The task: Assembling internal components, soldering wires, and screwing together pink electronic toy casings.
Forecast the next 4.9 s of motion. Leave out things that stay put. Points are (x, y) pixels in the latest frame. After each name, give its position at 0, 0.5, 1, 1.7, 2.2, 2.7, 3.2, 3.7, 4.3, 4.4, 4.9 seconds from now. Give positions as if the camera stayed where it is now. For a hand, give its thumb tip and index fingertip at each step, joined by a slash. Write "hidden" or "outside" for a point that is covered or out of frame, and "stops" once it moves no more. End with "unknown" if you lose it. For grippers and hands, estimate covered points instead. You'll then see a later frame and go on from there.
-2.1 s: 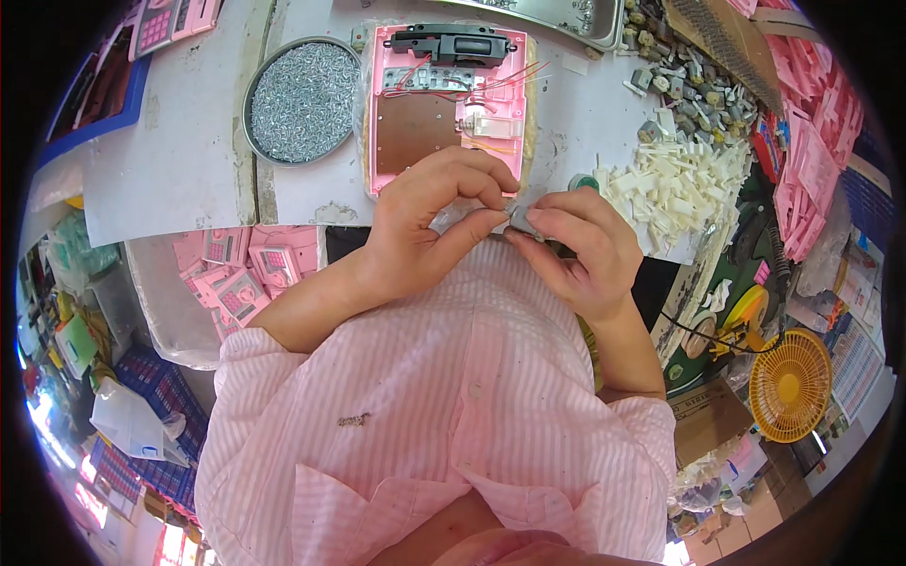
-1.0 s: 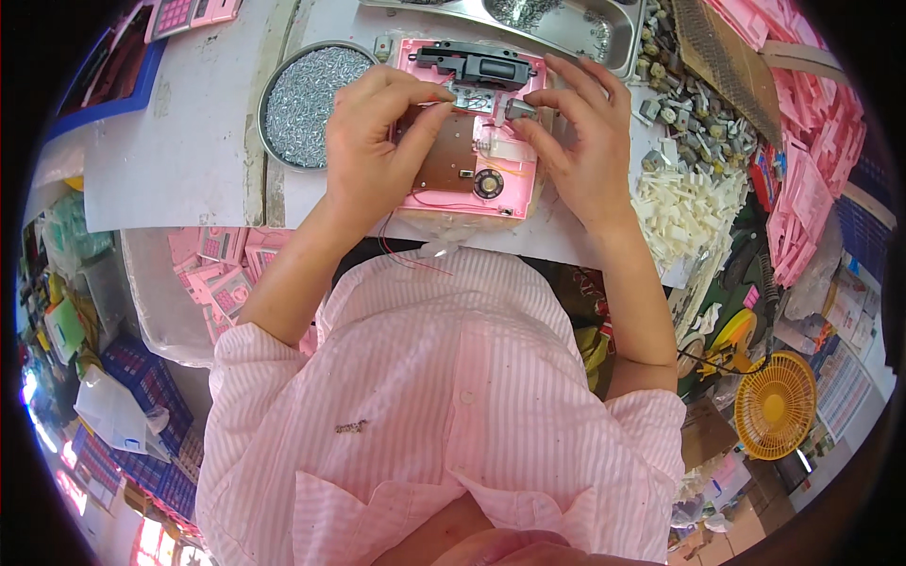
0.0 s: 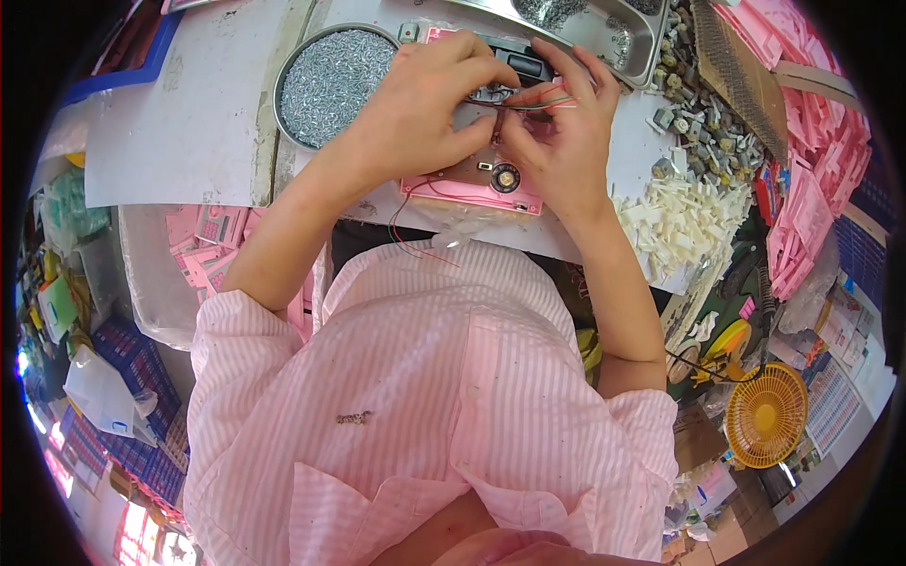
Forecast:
black soldering iron: (762, 262) (762, 262) (762, 262) (767, 318) (688, 269) (621, 199) (617, 194) (636, 200) (647, 185) (647, 183) (627, 189)
thin red and green wires: (521, 106) (496, 107) (402, 88) stops
left hand: (489, 111)/(508, 78) (473, 114)/(480, 98) (516, 146)/(526, 137) (518, 121)/(517, 115) (523, 120)/(526, 103) stops
right hand: (512, 115)/(515, 101) (527, 125)/(536, 115) (544, 170)/(550, 160) (766, 333)/(760, 335) (684, 278)/(701, 274) (590, 212)/(621, 198) (584, 207)/(615, 194) (607, 210)/(641, 199) (618, 197)/(652, 186) (617, 195)/(651, 183) (596, 203)/(626, 191)

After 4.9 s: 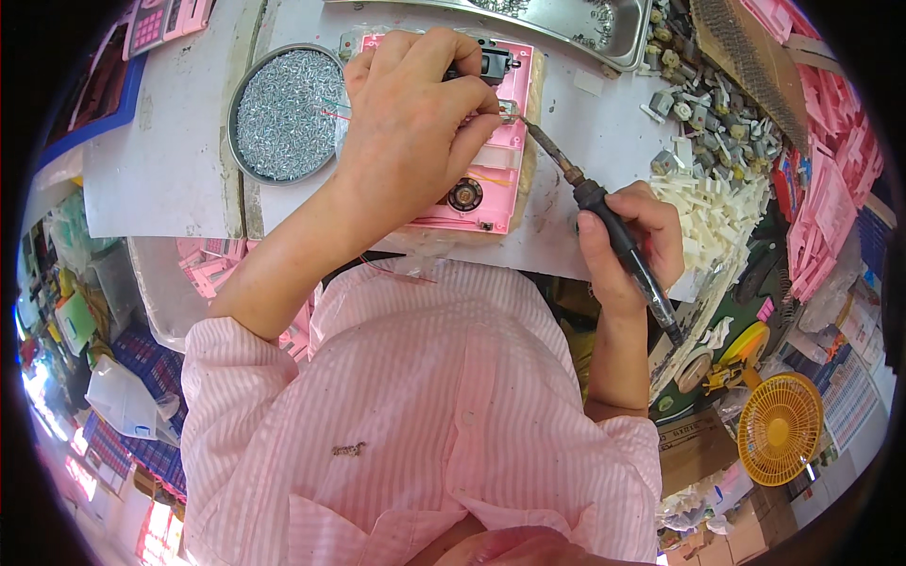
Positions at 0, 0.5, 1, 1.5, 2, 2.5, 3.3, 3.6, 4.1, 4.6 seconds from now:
black soldering iron: (597, 207) (592, 206) (587, 205) (614, 207) (623, 207) (601, 194) (597, 193) (604, 196) (608, 198) (624, 200)
thin red and green wires: (334, 110) (334, 110) (334, 110) (334, 110) (334, 110) (334, 110) (334, 110) (334, 110) (334, 110) (380, 111)
left hand: (484, 125)/(482, 106) (484, 125)/(483, 108) (486, 123)/(484, 107) (487, 123)/(483, 107) (489, 122)/(482, 109) (495, 112)/(490, 102) (494, 110)/(488, 104) (496, 109)/(487, 104) (496, 113)/(487, 106) (358, 132)/(340, 113)
right hand: (576, 215)/(612, 199) (571, 218)/(607, 202) (570, 216)/(607, 201) (594, 214)/(633, 203) (596, 218)/(636, 204) (580, 206)/(618, 192) (580, 205)/(619, 192) (587, 206)/(624, 194) (593, 205)/(633, 194) (614, 206)/(655, 197)

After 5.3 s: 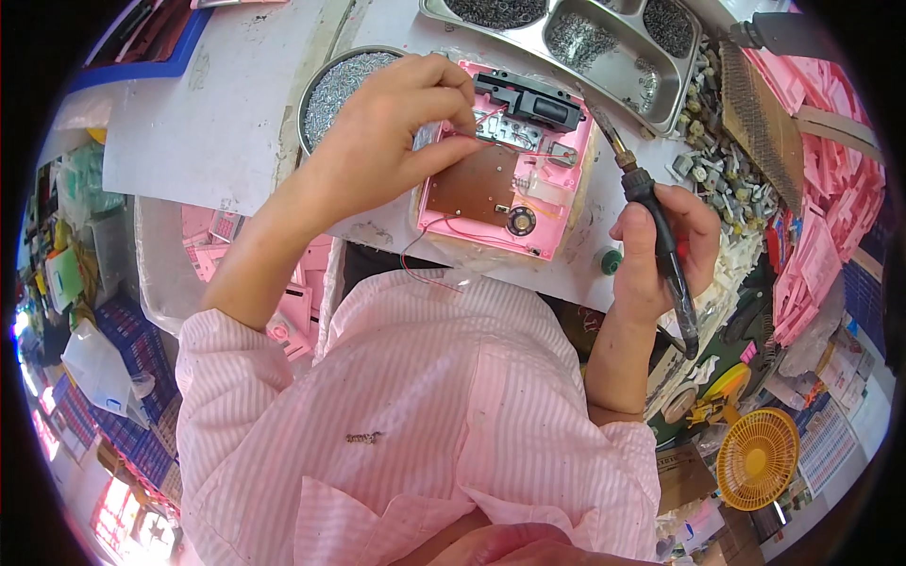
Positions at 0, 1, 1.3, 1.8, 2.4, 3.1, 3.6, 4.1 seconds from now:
black soldering iron: (644, 198) (603, 127) (648, 216) (607, 205) (604, 206) (606, 207) (597, 194) (608, 207)
thin red and green wires: (478, 139) (541, 124) (524, 135) (522, 119) (522, 118) (513, 120) stops
left hand: (461, 143)/(460, 123) (521, 128)/(516, 124) (509, 126)/(505, 114) stops
right hand: (617, 209)/(654, 185) (557, 158)/(607, 110) (625, 218)/(666, 195) (581, 212)/(613, 191) (580, 212)/(607, 191) (584, 214)/(611, 193) (579, 200)/(601, 180) (589, 215)/(614, 196)

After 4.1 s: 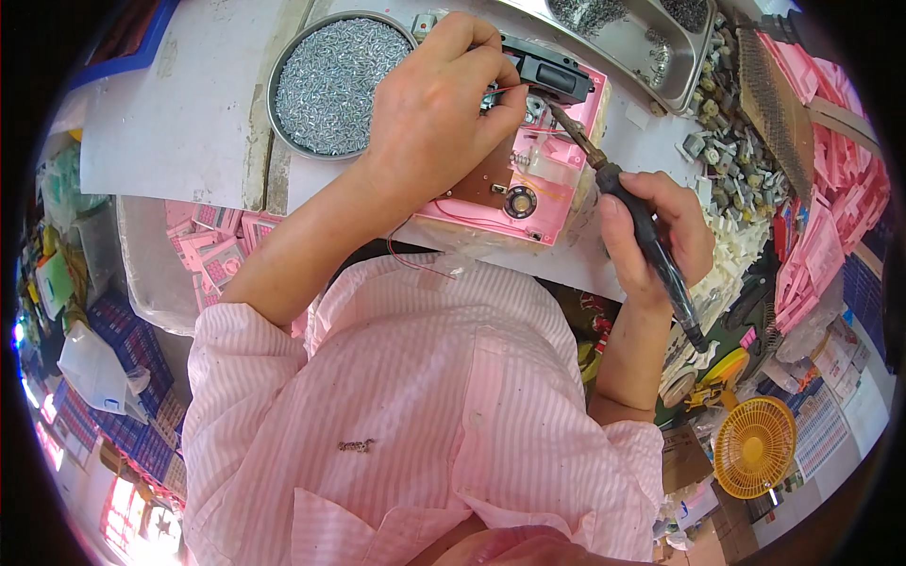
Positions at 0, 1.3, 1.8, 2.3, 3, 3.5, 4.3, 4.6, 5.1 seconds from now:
black soldering iron: (619, 190) (714, 290) (701, 296) (648, 308) (640, 301) (661, 302) (672, 312) (654, 311) (651, 305)
left hand: (512, 95)/(500, 82) (528, 200)/(535, 193) (520, 185)/(525, 177) (520, 183)/(524, 172) (520, 184)/(529, 169) (518, 193)/(522, 166) (520, 184)/(532, 176) (502, 193)/(522, 180) (500, 192)/(518, 178)
right hand: (597, 197)/(626, 178) (676, 264)/(711, 255) (658, 266)/(692, 254) (587, 278)/(612, 260) (582, 272)/(603, 254) (609, 277)/(634, 260) (613, 285)/(641, 266) (593, 287)/(615, 267) (585, 278)/(608, 261)

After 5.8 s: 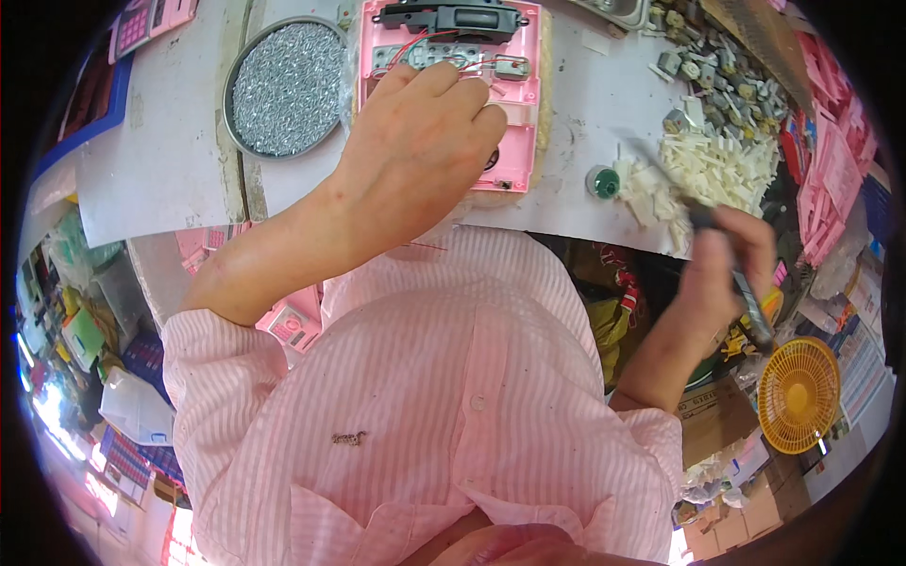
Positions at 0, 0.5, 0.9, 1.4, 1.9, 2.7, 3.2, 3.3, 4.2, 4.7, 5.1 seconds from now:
black soldering iron: (708, 226) (775, 387) (804, 317) (805, 258) stops
pink plastic back cover: hidden hidden hidden hidden hidden hidden hidden hidden hidden (811, 215) (737, 116)
left hand: (469, 146)/(476, 132) (453, 129)/(461, 123) (458, 131)/(462, 120) (484, 141)/(497, 130) (405, 108)/(438, 85) (460, 83)/(469, 68) (439, 80)/(468, 58) (438, 91)/(471, 71) (391, 144)/(451, 81) (469, 159)/(522, 77) (475, 169)/(521, 79)
right hand: (704, 222)/(720, 209) (783, 387)/(782, 390) (806, 302)/(805, 303) (713, 239)/(731, 222) (499, 180)/(503, 137) (522, 68)/(554, 72) (514, 90)/(514, 81) (602, 86)/(612, 68) unknown

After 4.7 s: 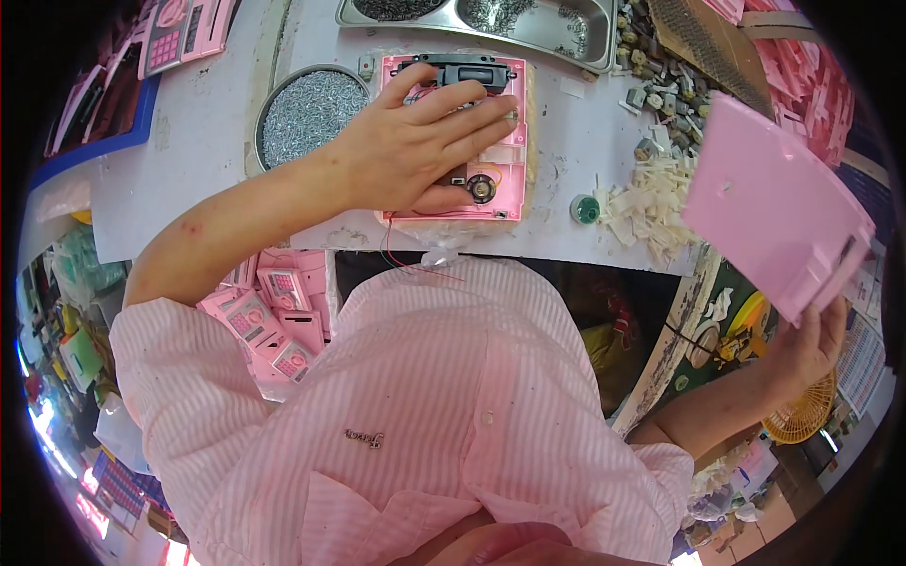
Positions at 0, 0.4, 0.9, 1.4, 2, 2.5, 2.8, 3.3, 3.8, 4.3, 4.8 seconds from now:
pink plastic back cover: (776, 209) (692, 135) (556, 83) (683, 109) (660, 142) (614, 127) (595, 127) (458, 129) (441, 141) (433, 135) (433, 135)
left hand: (467, 197)/(509, 124) (472, 205)/(507, 126) (454, 31)/outside (490, 194)/(504, 125) (479, 196)/(504, 133) (473, 181)/(493, 114) (444, 158)/(460, 78) (410, 153)/(394, 81) (399, 176)/(382, 129) (315, 108)/(300, 118) (424, 196)/(423, 187)
right hand: (811, 308)/(828, 284) (777, 221)/(782, 171) (743, 9)/outside (735, 177)/(733, 136) (700, 200)/(701, 164) (666, 183)/(664, 144) (647, 177)/(645, 135) (505, 154)/(532, 103) (505, 151)/(494, 109) unknown

